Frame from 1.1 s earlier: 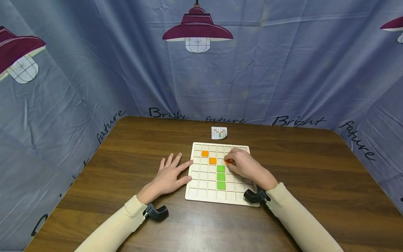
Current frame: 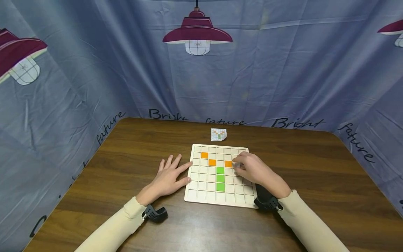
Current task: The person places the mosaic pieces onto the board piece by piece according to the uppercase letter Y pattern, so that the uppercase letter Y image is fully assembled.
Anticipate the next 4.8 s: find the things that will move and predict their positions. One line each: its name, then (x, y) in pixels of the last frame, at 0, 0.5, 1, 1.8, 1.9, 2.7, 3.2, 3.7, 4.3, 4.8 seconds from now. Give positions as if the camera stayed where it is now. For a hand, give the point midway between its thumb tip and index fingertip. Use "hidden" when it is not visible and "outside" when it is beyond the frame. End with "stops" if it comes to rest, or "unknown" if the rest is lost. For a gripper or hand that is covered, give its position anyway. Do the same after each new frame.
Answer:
orange square mosaic tile: hidden hidden (258, 179) (258, 179) (258, 179) (258, 178) (258, 176) (256, 169) (253, 162) (245, 157)
right hand: (238, 165) (253, 171) (259, 179) (259, 179) (259, 179) (259, 179) (260, 177) (258, 169) (254, 163) (246, 160)

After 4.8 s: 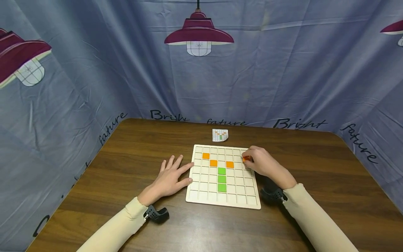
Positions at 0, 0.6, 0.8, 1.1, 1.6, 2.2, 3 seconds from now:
orange square mosaic tile: (246, 158) (239, 157) (239, 157) (238, 157) (238, 157) (238, 157) hidden
right hand: (248, 160) (241, 158) stops

